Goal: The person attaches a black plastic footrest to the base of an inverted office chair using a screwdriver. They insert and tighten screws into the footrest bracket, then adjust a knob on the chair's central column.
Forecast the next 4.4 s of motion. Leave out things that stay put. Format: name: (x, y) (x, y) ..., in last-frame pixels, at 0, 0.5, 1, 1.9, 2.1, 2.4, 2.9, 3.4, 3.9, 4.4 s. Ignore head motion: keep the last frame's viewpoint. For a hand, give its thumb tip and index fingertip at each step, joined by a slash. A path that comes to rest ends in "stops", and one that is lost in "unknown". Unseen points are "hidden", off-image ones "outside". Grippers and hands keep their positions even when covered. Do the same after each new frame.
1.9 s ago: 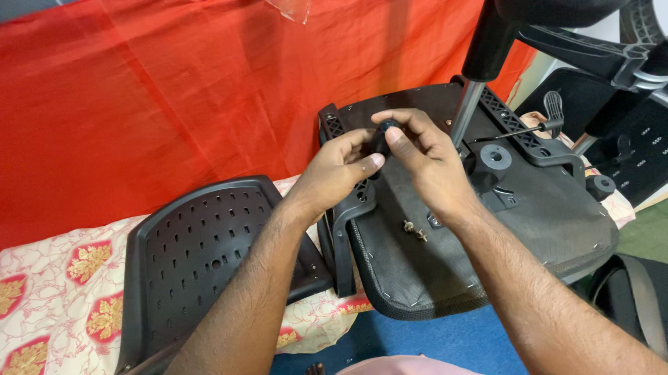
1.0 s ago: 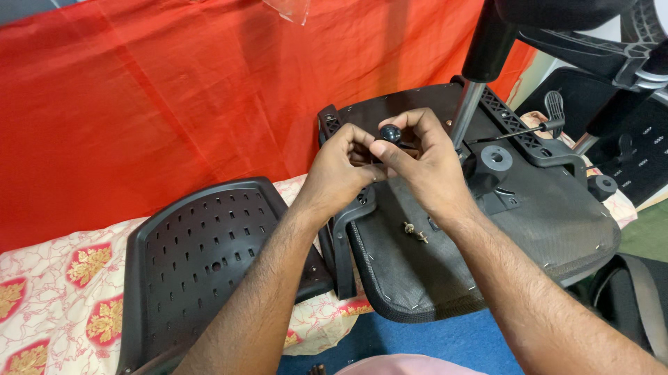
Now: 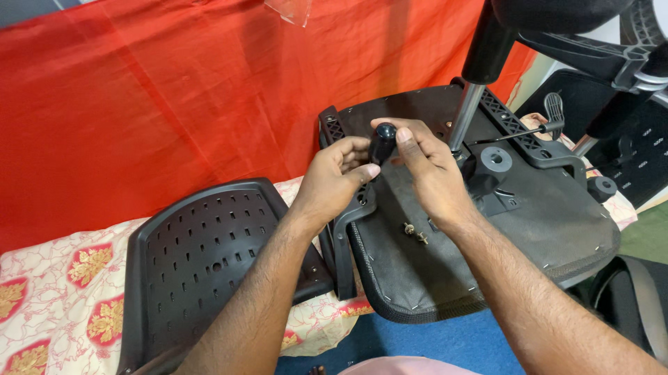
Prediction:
left hand: (378, 170)/(380, 146) (382, 169)/(387, 147) (385, 167)/(387, 142) (386, 174)/(374, 153) (386, 165)/(383, 140) (383, 165)/(377, 148) (379, 153)/(379, 138) (379, 150)/(384, 140) (379, 156)/(384, 133) (380, 162)/(380, 139)
right hand: (401, 134)/(380, 129) (395, 135)/(379, 126) (392, 136)/(381, 126) (381, 144)/(389, 123) (387, 138)/(381, 121) (379, 141)/(372, 124) (379, 135)/(372, 121) (380, 133)/(368, 120) (380, 131)/(366, 122) (377, 136)/(370, 121)

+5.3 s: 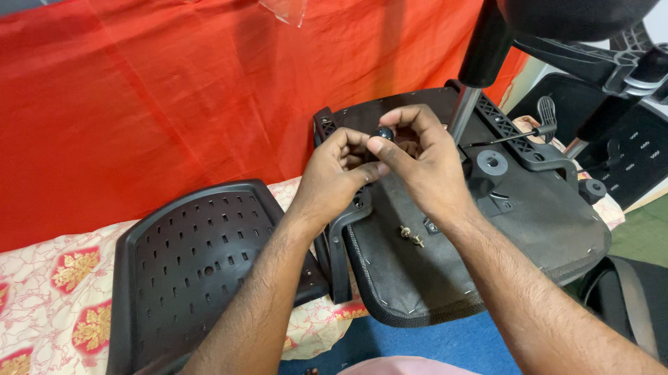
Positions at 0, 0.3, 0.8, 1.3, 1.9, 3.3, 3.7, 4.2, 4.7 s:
right hand: (375, 142)/(383, 123) (385, 139)/(371, 123) (383, 137)/(377, 127) (371, 150)/(374, 131) (377, 146)/(375, 127) (384, 140)/(372, 128) (378, 149)/(379, 137) (369, 151)/(379, 136) (376, 146)/(376, 127)

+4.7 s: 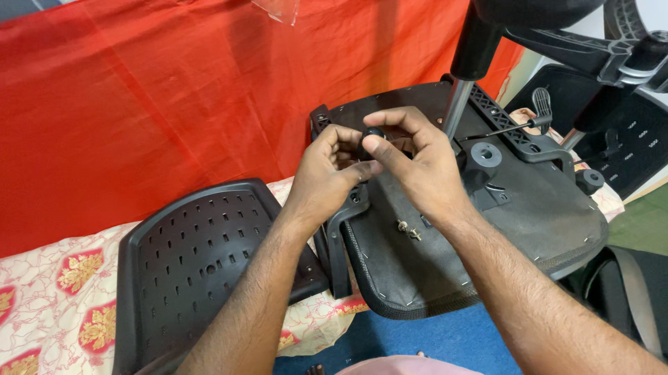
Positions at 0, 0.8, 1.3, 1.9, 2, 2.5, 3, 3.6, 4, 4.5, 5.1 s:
right hand: (372, 143)/(371, 125) (371, 143)/(370, 129) (365, 145)/(367, 129) (364, 138)/(369, 125) (360, 137)/(367, 126) (354, 142)/(365, 129) (364, 140)/(365, 122) (369, 140)/(367, 126) (381, 133)/(370, 118) stops

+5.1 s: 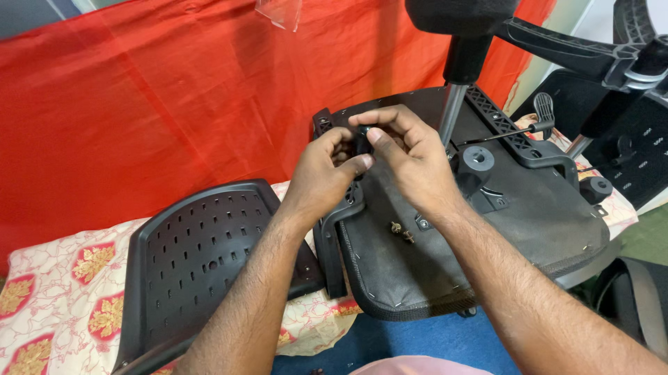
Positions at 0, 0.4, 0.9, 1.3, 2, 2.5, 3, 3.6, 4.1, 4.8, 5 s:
black-handled screwdriver: (361, 144) (359, 149) (359, 150) (356, 144) (359, 146) (354, 150) (353, 147) (353, 146) (359, 146) (359, 150) (359, 157)
left hand: (368, 161)/(363, 148) (374, 161)/(368, 144) (375, 164)/(358, 144) (370, 160)/(362, 147) (369, 161)/(359, 148) (366, 161)/(357, 145) (366, 161)/(358, 147) (369, 158)/(358, 145) (371, 161)/(364, 148) (366, 167)/(354, 153) (366, 167)/(351, 156)
right hand: (371, 135)/(361, 122) (364, 136)/(359, 126) (354, 137)/(355, 128) (360, 139)/(355, 123) (362, 138)/(360, 126) (358, 141)/(353, 126) (362, 137)/(349, 126) (362, 136)/(351, 124) (367, 133)/(350, 124) (370, 146)/(359, 133) (368, 150)/(358, 138)

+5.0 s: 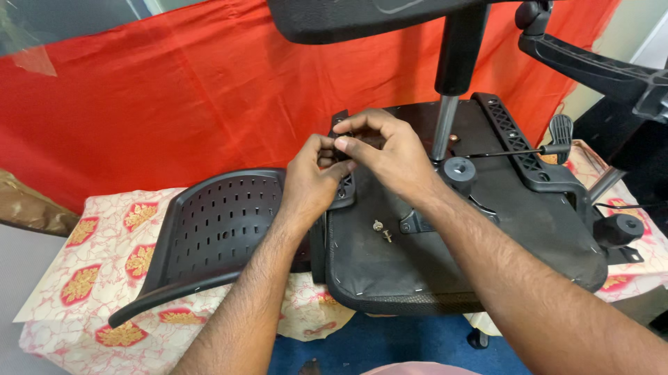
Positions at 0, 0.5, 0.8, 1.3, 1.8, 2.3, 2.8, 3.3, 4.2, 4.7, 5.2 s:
black-handled screwdriver: (342, 152) (331, 155) (337, 144) (340, 140) (342, 141) (343, 142) (340, 144) (339, 143) (343, 135) (346, 134) (339, 136)
left hand: (352, 163)/(340, 151) (347, 165)/(345, 151) (352, 163)/(339, 152) (353, 155)/(351, 142) (351, 158)/(354, 140) (352, 161)/(354, 144) (353, 164)/(352, 136) stops
right hand: (344, 145)/(340, 134) (336, 147)/(326, 138) (332, 143)/(332, 131) (344, 133)/(343, 121) (343, 132)/(336, 119) (343, 134)/(338, 118) (339, 134)/(338, 115) (339, 137)/(335, 124) (344, 128)/(332, 114) (344, 123)/(343, 107) (339, 123)/(332, 111)

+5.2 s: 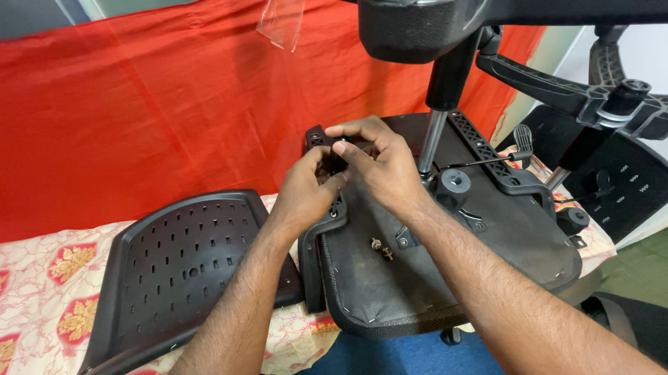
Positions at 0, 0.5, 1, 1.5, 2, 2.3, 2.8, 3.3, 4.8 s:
left hand: (349, 173)/(343, 158) (351, 175)/(333, 165) (349, 178)/(342, 163) (354, 172)/(349, 157) (351, 171)/(335, 159) (348, 176)/(346, 156) (349, 175)/(341, 157) (348, 181)/(334, 167) (341, 184)/(338, 174)

